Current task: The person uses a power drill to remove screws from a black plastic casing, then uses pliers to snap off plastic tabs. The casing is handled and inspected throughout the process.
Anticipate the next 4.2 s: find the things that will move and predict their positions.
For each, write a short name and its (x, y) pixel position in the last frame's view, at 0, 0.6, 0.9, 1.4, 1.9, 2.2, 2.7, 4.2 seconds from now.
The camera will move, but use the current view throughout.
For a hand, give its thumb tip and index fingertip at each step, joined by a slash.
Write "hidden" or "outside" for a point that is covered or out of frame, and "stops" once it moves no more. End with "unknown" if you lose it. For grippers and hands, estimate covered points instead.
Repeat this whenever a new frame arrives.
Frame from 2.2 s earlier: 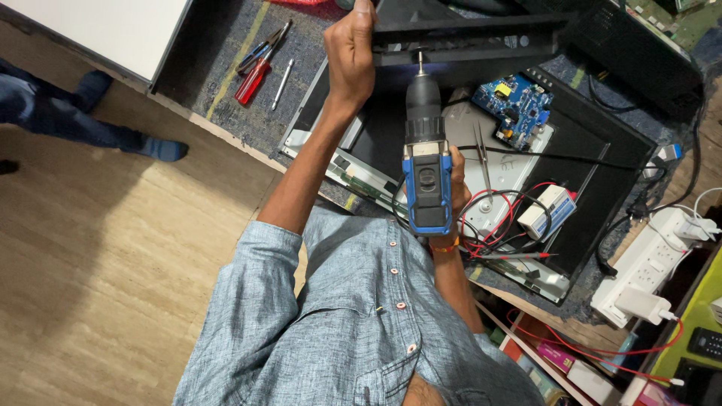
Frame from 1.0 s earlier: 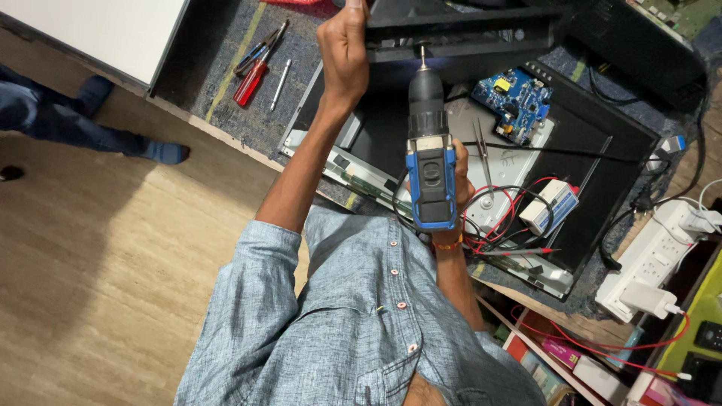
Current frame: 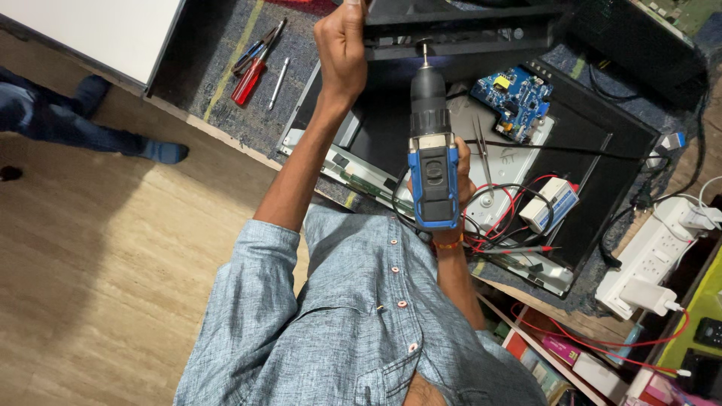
blue and black cordless drill: (433, 153) (434, 152) (433, 153) (434, 151) (432, 144) (466, 140) (440, 145) (432, 144)
black plastic casing: (458, 45) (458, 45) (457, 45) (457, 46) (456, 44) (443, 51) (447, 52) (453, 43)
left hand: (351, 4)/(361, 40) (350, 1)/(355, 32) (349, 5)/(360, 39) outside/(350, 23) outside/(352, 12) outside/(352, 13) outside/(352, 14) outside/(348, 16)
right hand: (406, 170)/(457, 139) (411, 171)/(457, 143) (405, 170)/(458, 139) (415, 166)/(464, 136) (412, 165)/(460, 131) (426, 159)/(483, 124) (410, 162)/(461, 129) (412, 160)/(463, 134)

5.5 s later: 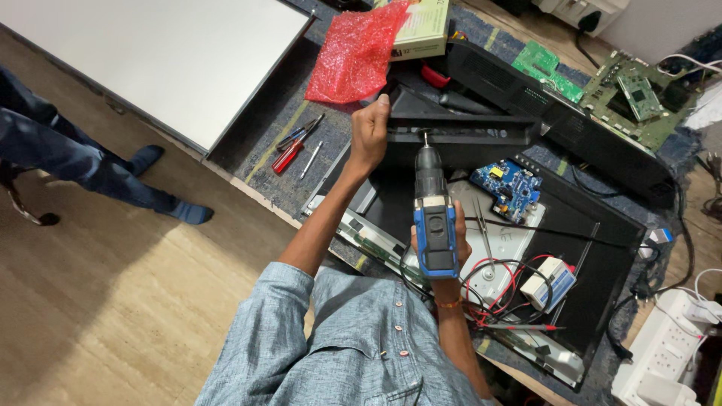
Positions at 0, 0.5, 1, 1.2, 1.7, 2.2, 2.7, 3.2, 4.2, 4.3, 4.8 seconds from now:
right hand: (414, 227)/(462, 203) (414, 228)/(455, 203) (416, 226)/(457, 202) (416, 224)/(454, 202) (416, 224)/(457, 200) (418, 224)/(460, 198) (419, 225)/(462, 199) (418, 225)/(462, 199) (426, 224)/(467, 199) stops

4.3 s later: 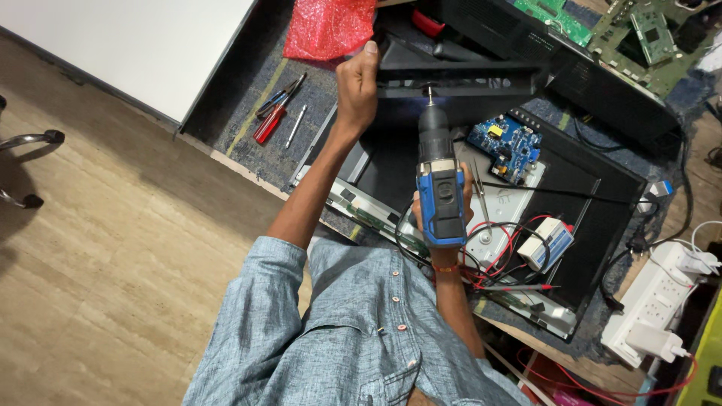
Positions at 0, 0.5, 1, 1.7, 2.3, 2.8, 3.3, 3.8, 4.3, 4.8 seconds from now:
blue and black cordless drill: (440, 178) (441, 179) (451, 176) (456, 177) (452, 177) (452, 176) (455, 175) (462, 175) (469, 174) (468, 174)
right hand: (421, 195)/(466, 167) (425, 193)/(472, 168) (430, 192)/(477, 167) (434, 192)/(480, 169) (433, 192)/(477, 168) (430, 192)/(475, 167) (431, 193)/(476, 166) (434, 192)/(482, 166) stops

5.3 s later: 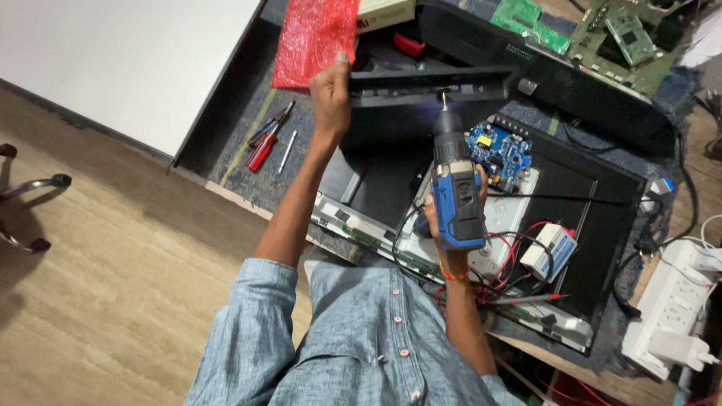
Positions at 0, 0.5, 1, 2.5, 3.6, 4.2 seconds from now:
blue and black cordless drill: (456, 180) (458, 180) (459, 181) (468, 186) (470, 184) (473, 183)
right hand: (430, 200)/(472, 170) (432, 200)/(473, 170) (433, 201)/(477, 171) (442, 202)/(490, 175) (446, 204)/(494, 177) (443, 202)/(498, 173)

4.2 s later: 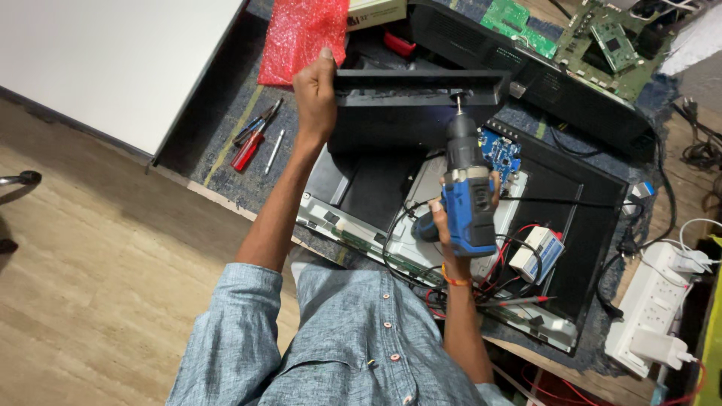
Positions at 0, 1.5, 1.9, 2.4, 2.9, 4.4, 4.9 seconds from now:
blue and black cordless drill: (466, 186) (436, 232) (373, 226) (335, 226) (206, 189) (235, 132) (231, 130)
black plastic casing: (411, 111) (384, 138) (394, 124) stops
red-handled screwdriver: (250, 147) (250, 147) (250, 147) (250, 147) (250, 147) (258, 97) (238, 94)
left hand: (325, 51)/(324, 88) (350, 198)/(335, 185) (369, 169)/(372, 154) (320, 165)/(315, 164) (204, 180)/(192, 185) (239, 143)/(235, 140) (231, 141)/(235, 141)
right hand: (436, 204)/(491, 176) (408, 245)/(461, 210) (392, 229)/(387, 212) (369, 235)/(329, 217) (271, 152)/(250, 131) (233, 103)/(267, 60) (215, 103)/(233, 54)

